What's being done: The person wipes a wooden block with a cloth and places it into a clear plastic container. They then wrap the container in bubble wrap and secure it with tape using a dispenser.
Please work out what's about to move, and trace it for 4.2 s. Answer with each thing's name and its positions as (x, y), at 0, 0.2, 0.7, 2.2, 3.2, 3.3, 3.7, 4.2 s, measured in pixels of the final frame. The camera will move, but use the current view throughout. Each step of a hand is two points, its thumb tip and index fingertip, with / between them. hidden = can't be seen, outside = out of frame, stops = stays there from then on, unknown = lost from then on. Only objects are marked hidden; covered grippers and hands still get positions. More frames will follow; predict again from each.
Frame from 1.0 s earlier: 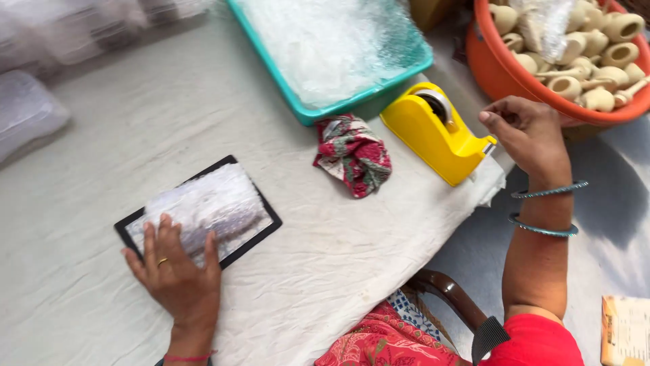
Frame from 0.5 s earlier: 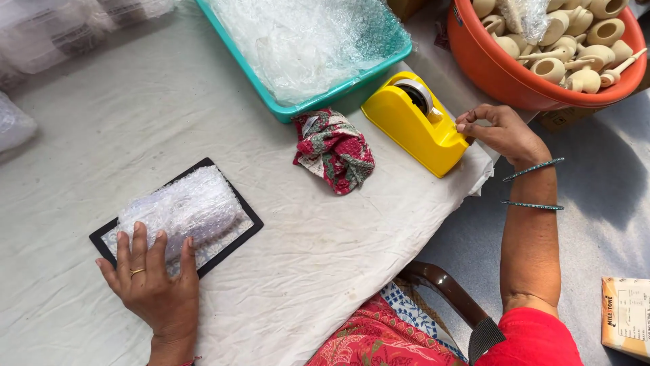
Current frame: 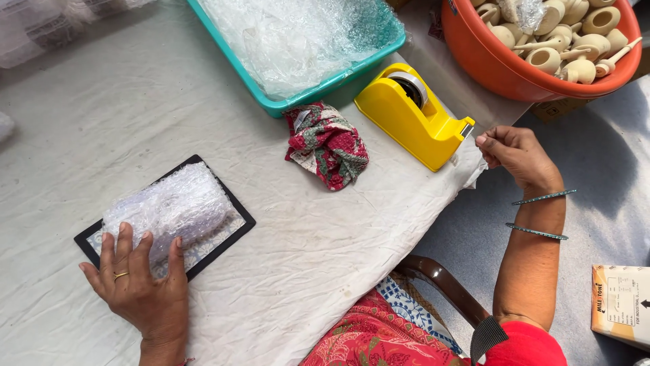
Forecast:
bubble-wrapped plastic container: (169, 209) (168, 212) (175, 218) (185, 212) (166, 227) (168, 227) (173, 219) (174, 223)
strip of clear tape: (473, 143) (468, 145) (426, 134) hidden hidden hidden hidden hidden
left hand: (179, 243)/(157, 244) (179, 245)/(157, 244) (183, 241)/(161, 236) (118, 233)/(109, 225) (119, 231)/(103, 206) (124, 230)/(104, 209) (70, 256)/(67, 222) (58, 262)/(77, 213)
right hand: (479, 139)/(479, 146) (474, 139)/(473, 146) (434, 129)/(436, 133) (222, 188)/(236, 167) (197, 251)/(158, 172) (207, 254)/(164, 177) (225, 159)/(216, 124) (200, 197)/(204, 160)

